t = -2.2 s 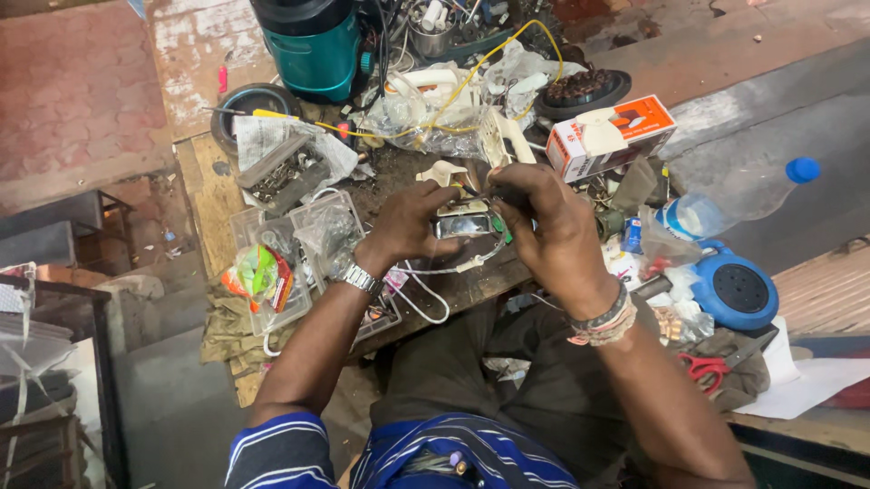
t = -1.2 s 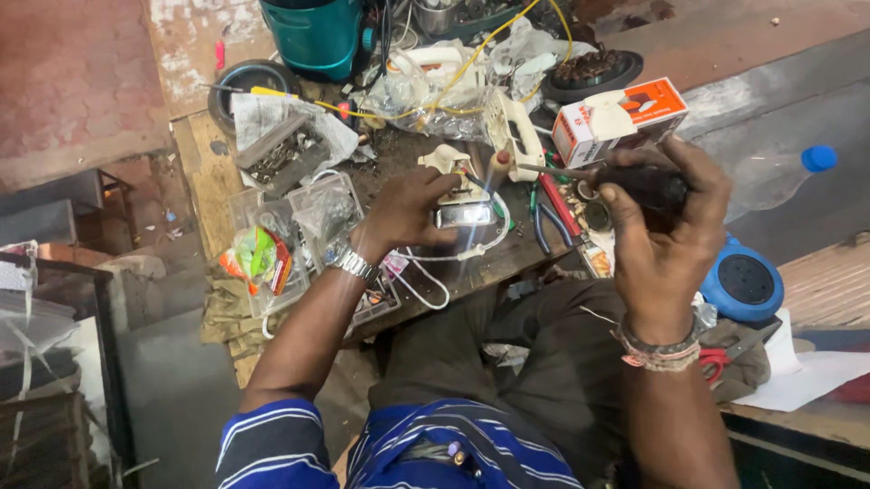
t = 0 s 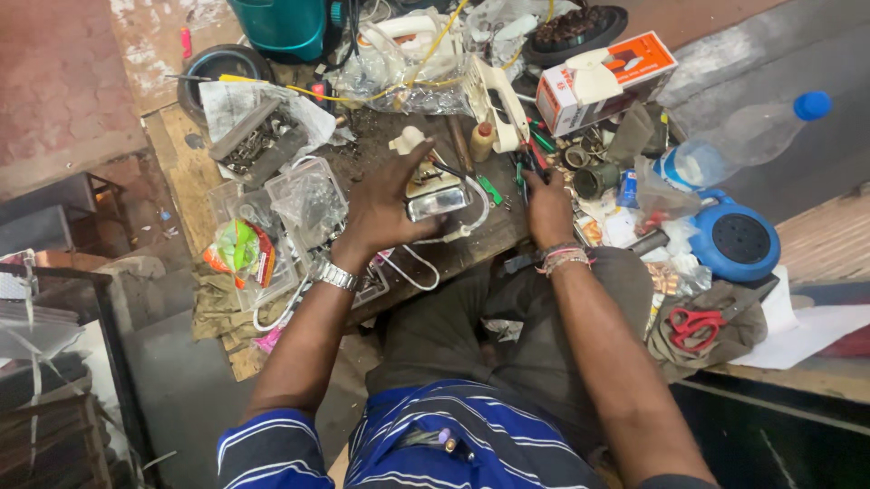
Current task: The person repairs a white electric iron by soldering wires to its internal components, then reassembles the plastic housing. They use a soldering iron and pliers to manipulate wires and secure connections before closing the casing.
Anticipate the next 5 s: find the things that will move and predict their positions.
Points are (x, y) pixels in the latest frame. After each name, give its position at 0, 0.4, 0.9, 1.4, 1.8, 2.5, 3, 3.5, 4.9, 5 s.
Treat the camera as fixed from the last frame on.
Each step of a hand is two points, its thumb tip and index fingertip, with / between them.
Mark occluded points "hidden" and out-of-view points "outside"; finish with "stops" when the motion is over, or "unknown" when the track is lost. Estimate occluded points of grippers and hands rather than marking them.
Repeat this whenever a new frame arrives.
white electric iron: (430, 177) (423, 159) (425, 144) (421, 149) stops
white power cord with sleeve: (458, 234) (452, 227) (460, 238) (458, 252) stops
left hand: (440, 221)/(430, 144) (440, 206)/(415, 130) (449, 209)/(445, 144) (440, 216)/(444, 146) (434, 201)/(428, 194) (448, 203)/(443, 197) (444, 202)/(438, 201) (438, 205)/(441, 204) stops
right hand: (535, 195)/(526, 172) (552, 180)/(560, 159) (510, 185)/(518, 165) (472, 204)/(473, 190) (487, 204)/(494, 193) (521, 200)/(521, 192) (516, 202)/(518, 193) (494, 203)/(500, 191) (450, 207)/(447, 204) (450, 207)/(448, 204)

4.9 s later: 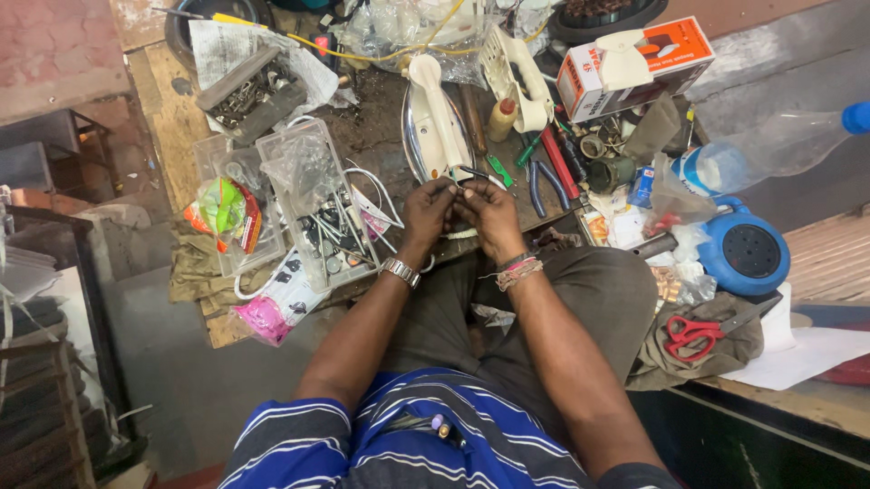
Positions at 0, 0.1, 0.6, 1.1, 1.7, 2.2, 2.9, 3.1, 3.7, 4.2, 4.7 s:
left hand: (453, 188)/(457, 188) (451, 188)/(454, 186) (447, 191)/(435, 172) (447, 193)/(440, 150) (450, 190)/(440, 151) (453, 191)/(442, 147) (454, 192)/(447, 152) stops
right hand: (467, 191)/(465, 187) (467, 190)/(465, 186) (462, 185)/(463, 178) (463, 182)/(465, 177) (464, 188)/(469, 182) (460, 187)/(468, 182) (534, 190)/(540, 183) (532, 198)/(535, 190) (468, 200)/(474, 195) (465, 192)/(471, 188) (465, 190)/(471, 186)

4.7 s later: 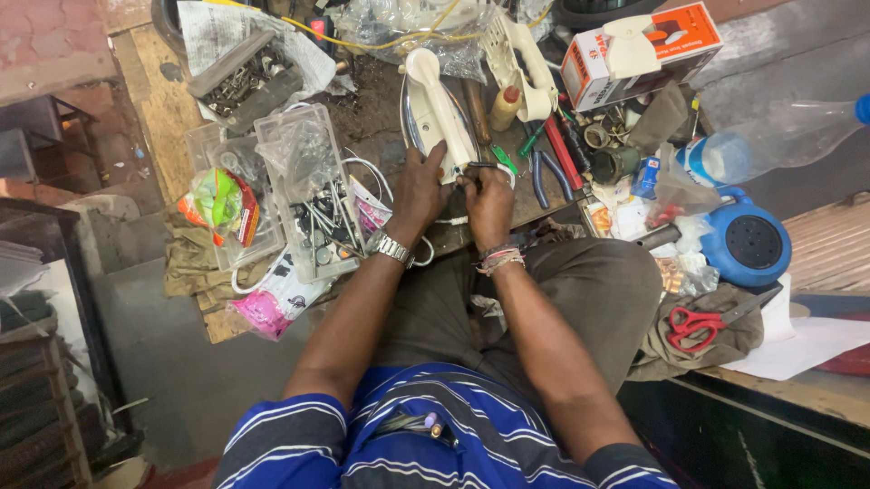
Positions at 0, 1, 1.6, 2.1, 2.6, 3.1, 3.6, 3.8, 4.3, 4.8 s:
left hand: (452, 188)/(446, 141) (447, 187)/(442, 141) (463, 199)/(443, 170) (452, 183)/(452, 182) (454, 179)/(458, 181) (458, 179)/(461, 180) (454, 181)/(455, 177) (441, 181)/(433, 165) (444, 186)/(439, 139) (442, 187)/(438, 140)

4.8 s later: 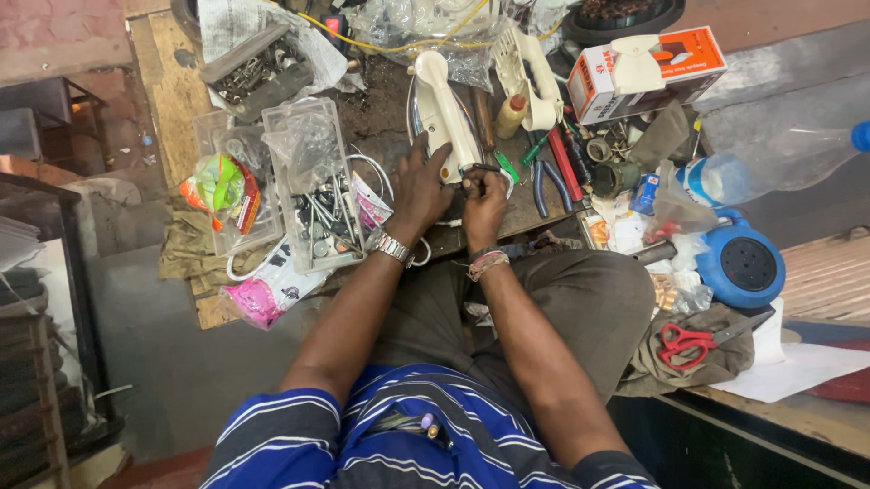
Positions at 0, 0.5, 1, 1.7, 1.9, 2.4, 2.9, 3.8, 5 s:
small green-handled screwdriver: (534, 149) (534, 149) (534, 149) (534, 149) (519, 168) (483, 211) (497, 210) (497, 210) (481, 207)
right hand: (467, 182)/(473, 179) (467, 182)/(473, 176) (466, 183)/(470, 175) (537, 163)/(548, 143) (519, 163)/(533, 151) (495, 222)/(491, 213) (493, 206)/(494, 203) (492, 206)/(493, 202) (479, 203)/(486, 210)

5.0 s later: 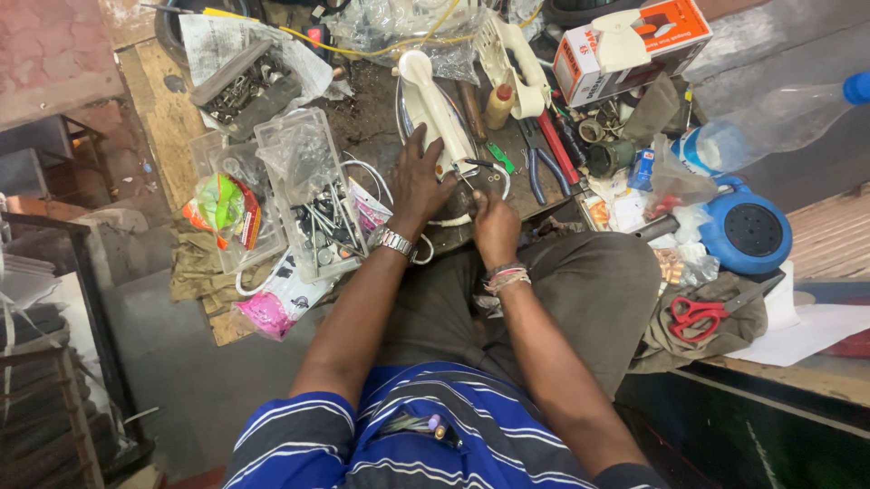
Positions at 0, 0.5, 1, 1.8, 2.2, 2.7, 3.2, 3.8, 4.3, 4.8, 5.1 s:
small green-handled screwdriver: (478, 197) (478, 201) (478, 197) (475, 195) (475, 197) (479, 197) (474, 196) (471, 206) (571, 152) (535, 158) (516, 161)
right hand: (477, 193)/(484, 200) (471, 194)/(486, 194) (475, 191)/(479, 198) (472, 193)/(483, 190) (469, 195)/(482, 192) (469, 195)/(479, 190) (466, 194)/(472, 184) (471, 191)/(465, 190) (570, 160)/(579, 145) (543, 150)/(538, 135) (528, 156)/(523, 141)

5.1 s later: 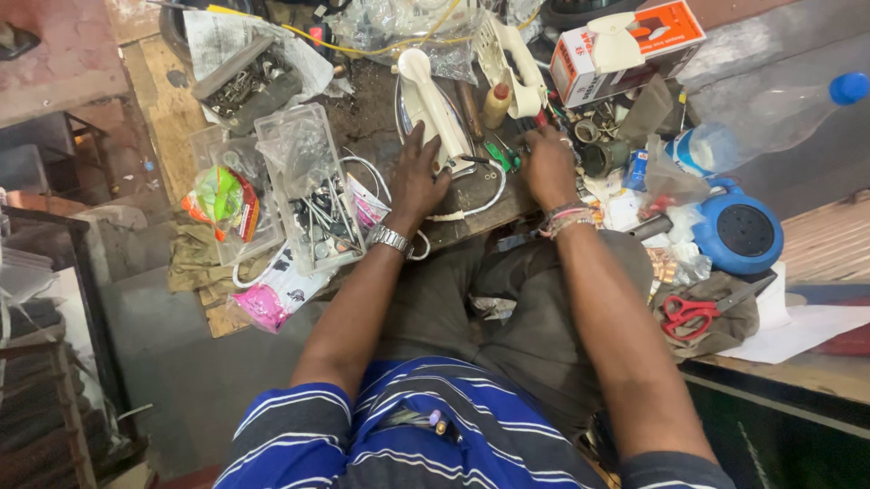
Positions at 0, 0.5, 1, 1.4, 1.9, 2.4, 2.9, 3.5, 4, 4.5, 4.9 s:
white power cord with sleeve: (453, 216) (453, 216) (459, 206) (461, 210) (472, 206) (479, 209) (468, 207) (469, 192) (470, 192) stops
left hand: (448, 173)/(437, 135) (452, 174)/(437, 139) (453, 170)/(439, 136) (446, 228)/(447, 203) (457, 218)/(453, 188) (452, 231)/(451, 220) (453, 170)/(432, 123) (457, 171)/(458, 134) (458, 170)/(458, 135) (466, 171)/(455, 137) (466, 179)/(448, 121)
right hand: (526, 157)/(521, 142) (492, 174)/(495, 154) (485, 167)/(480, 154) (489, 168)/(484, 154) (460, 209)/(459, 209) (495, 162)/(496, 158) (482, 173)/(478, 156) (480, 166)/(472, 153) (480, 168)/(473, 154) (474, 166)/(473, 150) (513, 183)/(525, 147)

